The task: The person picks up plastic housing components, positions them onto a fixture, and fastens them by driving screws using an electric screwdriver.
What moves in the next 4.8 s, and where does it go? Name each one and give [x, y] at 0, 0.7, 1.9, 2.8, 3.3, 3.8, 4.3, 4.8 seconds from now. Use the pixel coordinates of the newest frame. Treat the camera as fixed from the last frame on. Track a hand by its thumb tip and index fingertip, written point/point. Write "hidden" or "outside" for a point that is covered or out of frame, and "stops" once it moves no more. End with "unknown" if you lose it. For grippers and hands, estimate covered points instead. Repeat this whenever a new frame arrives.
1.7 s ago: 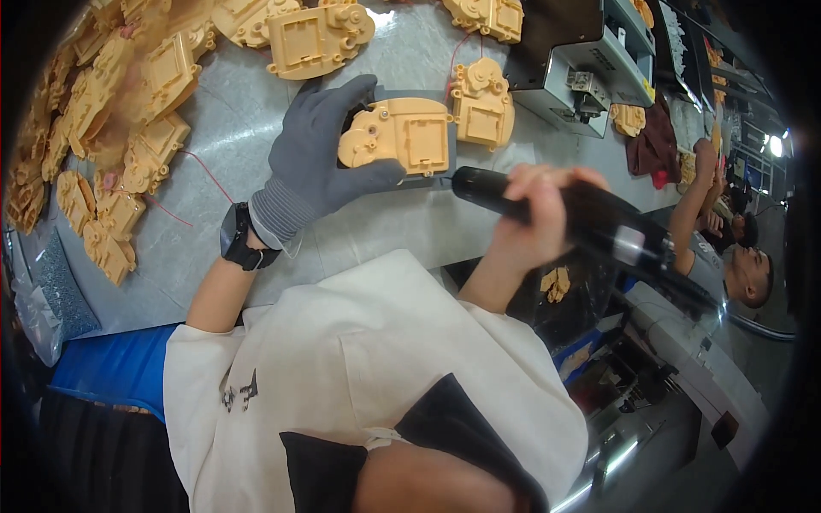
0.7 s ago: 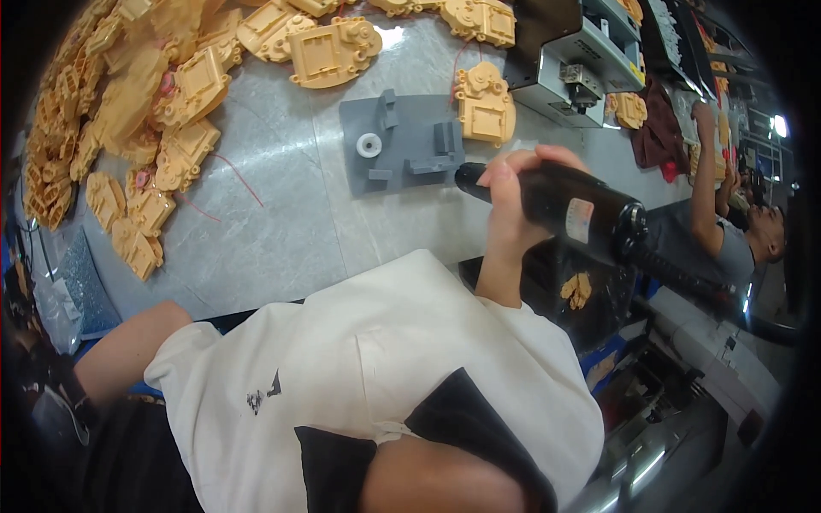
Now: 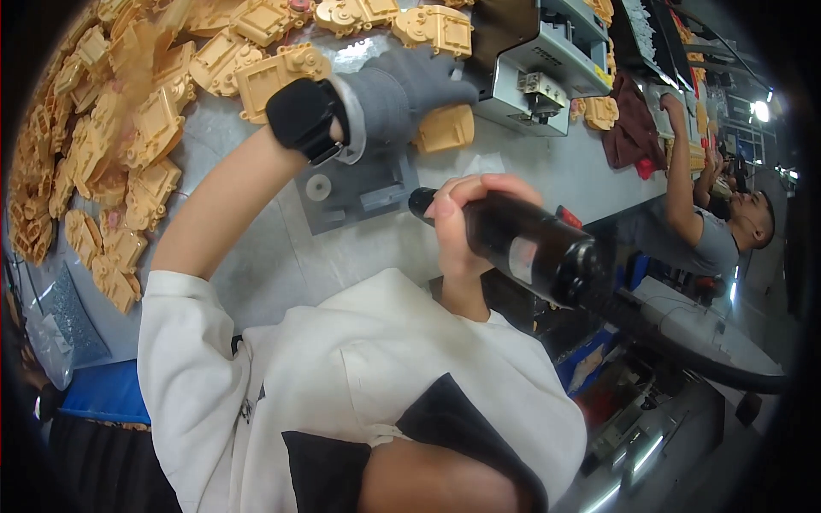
black electric screwdriver: [511, 237] [514, 222] [602, 233] [538, 184] [523, 191] [642, 112] [553, 229] [491, 209]
yellow plastic housing: [443, 122] [357, 174] [389, 149] [388, 151] [392, 151] [391, 154] [388, 149] [384, 149]
left hand: [402, 126]/[458, 104] [362, 224]/[319, 135] [382, 192]/[365, 121] [377, 196]/[368, 127] [378, 198]/[372, 127] [378, 199]/[368, 129] [374, 194]/[367, 122] [386, 205]/[365, 124]
right hand: [435, 206]/[488, 177] [445, 192]/[499, 158] [580, 209]/[643, 162] [506, 178]/[553, 117] [467, 181]/[528, 135] [627, 80]/[658, 76] [559, 237]/[629, 173] [512, 216]/[551, 133]

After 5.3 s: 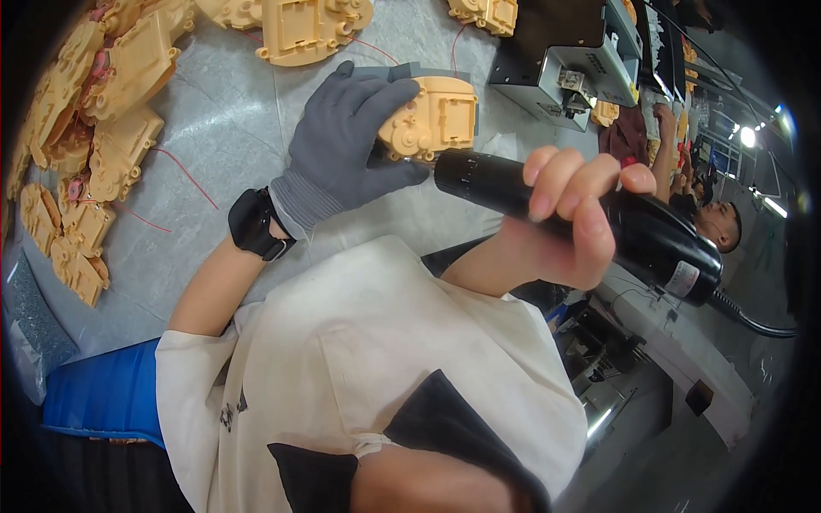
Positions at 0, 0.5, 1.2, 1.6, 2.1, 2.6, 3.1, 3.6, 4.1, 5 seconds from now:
black electric screwdriver: [588, 215] [591, 208] [587, 202] [585, 214] [574, 209] [581, 219] [580, 216] [583, 219] [574, 214] [610, 242]
right hand: [593, 223]/[645, 166] [591, 214]/[641, 154] [585, 194]/[635, 142] [567, 190]/[630, 150] [567, 200]/[638, 160] [574, 214]/[646, 166] [569, 210]/[638, 161] [586, 226]/[643, 164] [569, 204]/[634, 156] [580, 210]/[644, 172]

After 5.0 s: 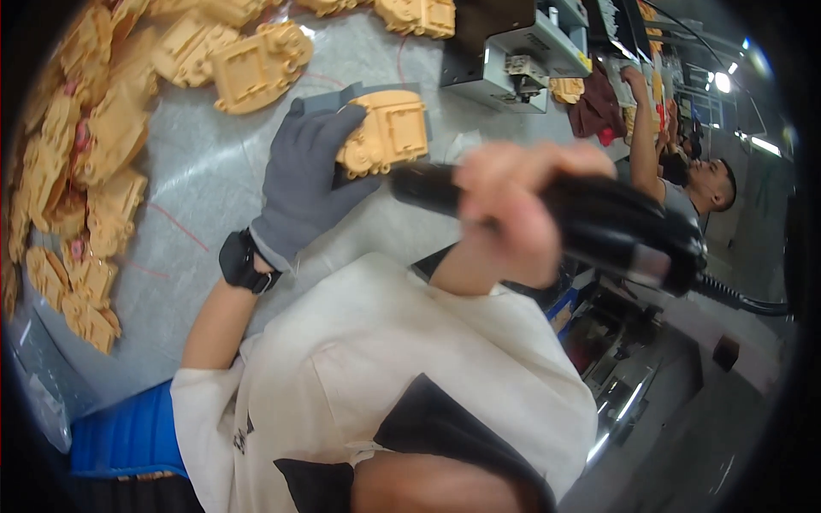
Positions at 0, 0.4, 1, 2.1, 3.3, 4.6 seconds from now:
black electric screwdriver: [564, 218] [632, 109] [588, 134] [546, 93] [549, 178] [543, 187]
yellow plastic housing: [381, 133] [385, 136] [377, 133] [377, 136] [411, 149] hidden
yellow plastic housing: [260, 68] [260, 68] [260, 68] [260, 68] [260, 68] [263, 106]
left hand: [371, 175]/[366, 109] [364, 181]/[355, 109] [372, 174]/[351, 95] [377, 179]/[355, 98] [376, 176]/[393, 102] [308, 136]/[275, 52]
right hand: [527, 193]/[586, 140] [626, 75]/[649, 78] [545, 100]/[598, 35] [497, 65]/[545, 31] [491, 146]/[533, 132] [498, 148]/[537, 133]

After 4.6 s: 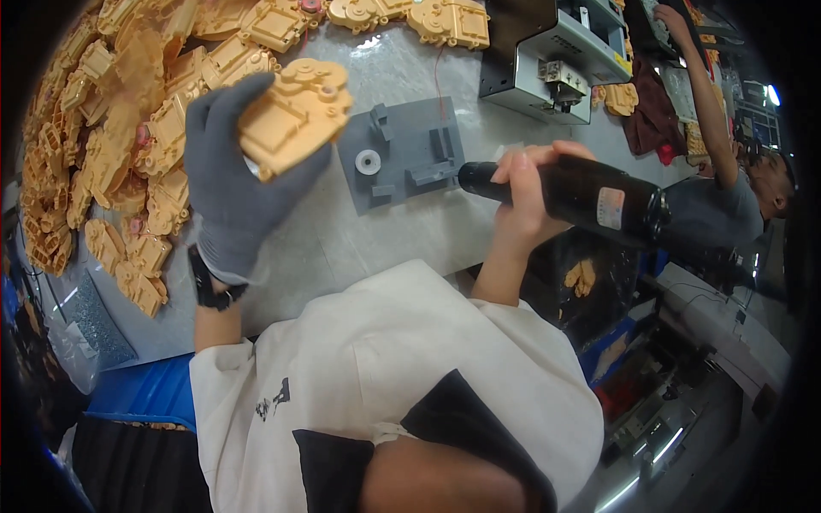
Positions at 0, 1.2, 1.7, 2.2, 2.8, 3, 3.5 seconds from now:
black electric screwdriver: [571, 195] [576, 185] [669, 190] [651, 129] [664, 103] [640, 182] [597, 195]
yellow plastic housing: [293, 117] [407, 150] [418, 149] stops
left hand: [334, 143]/[295, 71] [390, 200]/[393, 152] [418, 181]/[426, 121] [393, 191]/[384, 127] [398, 186]/[391, 121] stops
right hand: [522, 153]/[563, 137] [521, 151]/[570, 136] [663, 153]/[698, 149] [618, 92]/[647, 85] [630, 63]/[657, 62] [617, 145]/[652, 125] [549, 159]/[611, 116]

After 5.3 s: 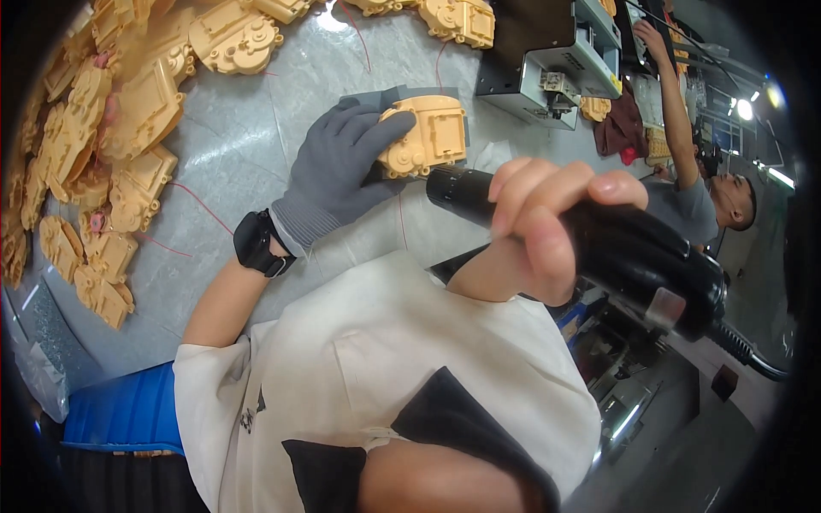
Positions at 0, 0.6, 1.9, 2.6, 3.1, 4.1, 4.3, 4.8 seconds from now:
black electric screwdriver: [590, 241] [555, 231] [673, 161] [630, 186] [587, 98] [560, 200] [555, 205] [558, 194]
yellow plastic housing: [421, 135] [428, 134] [420, 139] [416, 137] [412, 142] [394, 118] hidden hidden
left hand: [396, 179]/[411, 117] [400, 175]/[417, 114] [392, 185]/[394, 112] [395, 180]/[395, 111] [392, 183]/[386, 122] [327, 121]/[323, 66] [196, 146]/[186, 87] [156, 175]/[104, 158]
right hand: [535, 231]/[616, 176] [467, 183]/[541, 140] [666, 122]/[688, 124] [594, 146]/[645, 84] [498, 61]/[551, 19] [512, 164]/[557, 153] [510, 167]/[557, 155] [522, 165]/[562, 148]

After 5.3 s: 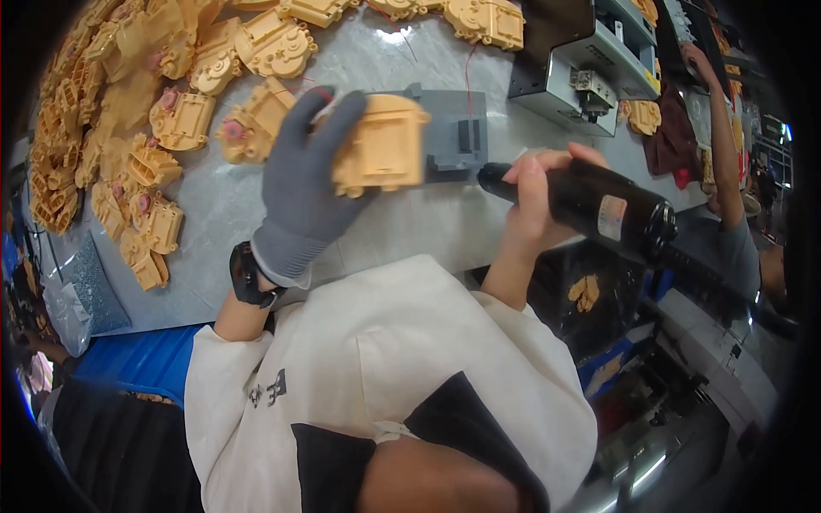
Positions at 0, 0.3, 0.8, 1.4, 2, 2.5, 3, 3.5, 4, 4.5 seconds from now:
black electric screwdriver: [584, 201] [586, 199] [586, 201] [711, 203] [688, 225] [697, 161] [693, 137] [653, 217] [605, 201] [595, 182]
yellow plastic housing: [375, 145] [440, 133] [435, 131] [457, 131] [438, 131] stops
yellow plastic housing with pink gear: [257, 122] [327, 162] [362, 183] [362, 183] [369, 218] [322, 173] [243, 139] stops
left hand: [371, 172]/[361, 93] [435, 173]/[455, 102] [397, 187]/[329, 57] [465, 167]/[477, 102] [417, 169]/[424, 94] [358, 183]/[351, 107] [405, 185]/[384, 94] [437, 170]/[433, 97] [444, 191]/[423, 104] [439, 179]/[422, 101]
right hand: [524, 159]/[578, 144] [527, 156]/[578, 141] [525, 158]/[575, 141] [716, 159]/[740, 161] [672, 160]/[720, 160] [682, 111]/[712, 122] [669, 93]/[699, 100] [640, 185]/[689, 152] [578, 178]/[646, 125] [572, 164]/[625, 99]

